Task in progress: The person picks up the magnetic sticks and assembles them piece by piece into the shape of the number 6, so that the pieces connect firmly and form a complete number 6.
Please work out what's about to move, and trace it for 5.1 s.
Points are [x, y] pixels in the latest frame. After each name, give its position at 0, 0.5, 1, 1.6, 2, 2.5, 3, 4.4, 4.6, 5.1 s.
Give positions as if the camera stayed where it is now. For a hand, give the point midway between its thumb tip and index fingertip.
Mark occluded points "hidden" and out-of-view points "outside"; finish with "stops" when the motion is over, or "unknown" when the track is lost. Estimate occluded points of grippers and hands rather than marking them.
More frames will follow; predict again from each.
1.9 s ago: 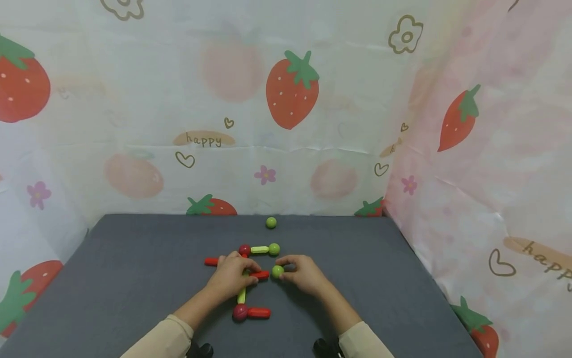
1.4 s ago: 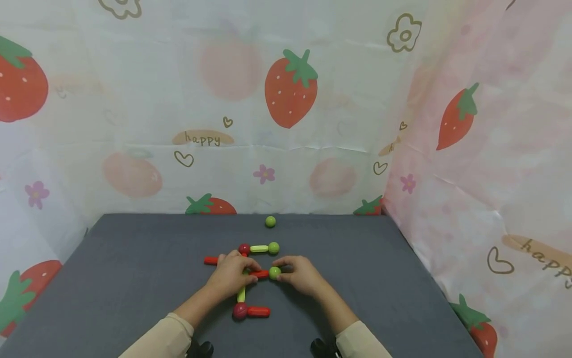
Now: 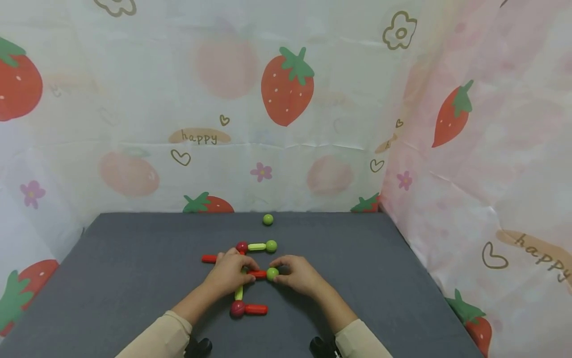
red magnetic stick: [210, 259] [210, 259] [210, 259] [212, 258] [212, 259] [216, 255] [227, 258] [258, 289] stops
left hand: [257, 269] [243, 256] [218, 249] [213, 253] [214, 253] [216, 251] [226, 254] [254, 280] stops

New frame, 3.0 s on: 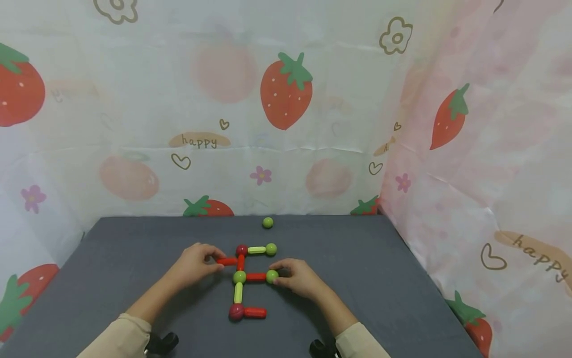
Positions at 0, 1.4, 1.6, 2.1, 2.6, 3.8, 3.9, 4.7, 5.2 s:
red magnetic stick: [227, 261] [258, 292] stops
left hand: [226, 257] [254, 283] [255, 284] [255, 284] [254, 282] [253, 271] stops
right hand: [269, 268] [269, 268] [269, 268] [268, 268] [268, 267] [268, 267] [268, 268] [266, 267] [258, 279]

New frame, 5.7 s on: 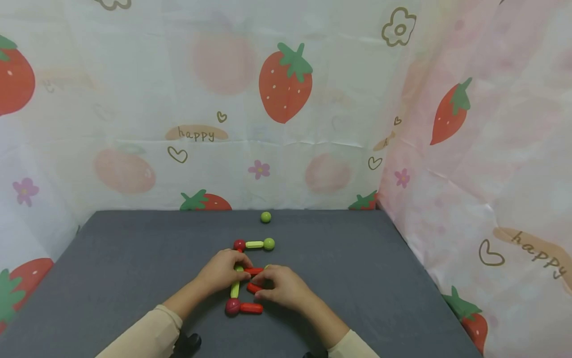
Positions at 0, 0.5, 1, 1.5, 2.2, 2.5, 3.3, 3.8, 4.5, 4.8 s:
red magnetic stick: [256, 290] [255, 292] [255, 288] [263, 282] [273, 278] [273, 278] [267, 281] stops
left hand: [251, 267] [250, 266] [249, 264] [248, 263] [248, 263] [248, 263] [248, 263] [248, 263] [243, 268] [246, 280]
right hand: [252, 283] [251, 286] [254, 281] [262, 276] [272, 273] [272, 272] [266, 274] stops

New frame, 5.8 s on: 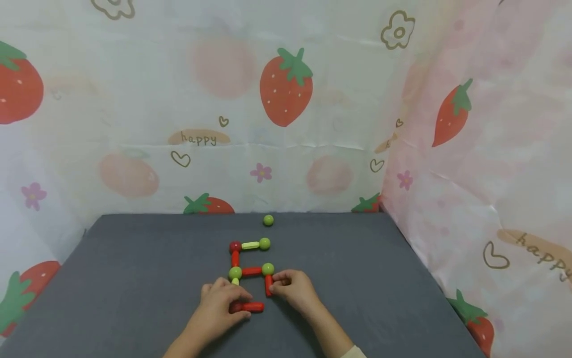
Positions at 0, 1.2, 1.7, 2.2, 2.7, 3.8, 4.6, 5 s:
green magnetic ball: [268, 221] [268, 221] [268, 221] [268, 221] [268, 221] [270, 220] [271, 242] [272, 266]
right hand: [269, 277] [269, 247] [266, 216] [268, 214] [265, 216] [266, 216] [267, 238] [268, 260]

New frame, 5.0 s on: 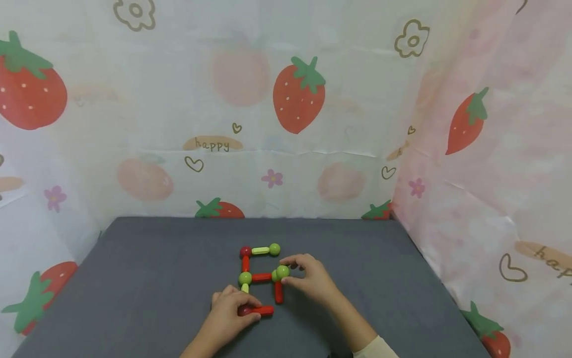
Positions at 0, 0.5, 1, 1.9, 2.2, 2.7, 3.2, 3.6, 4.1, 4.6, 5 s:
green magnetic ball: [282, 271] [282, 295] [281, 309] stops
right hand: [278, 265] [277, 286] [276, 299] [274, 300] [275, 289] stops

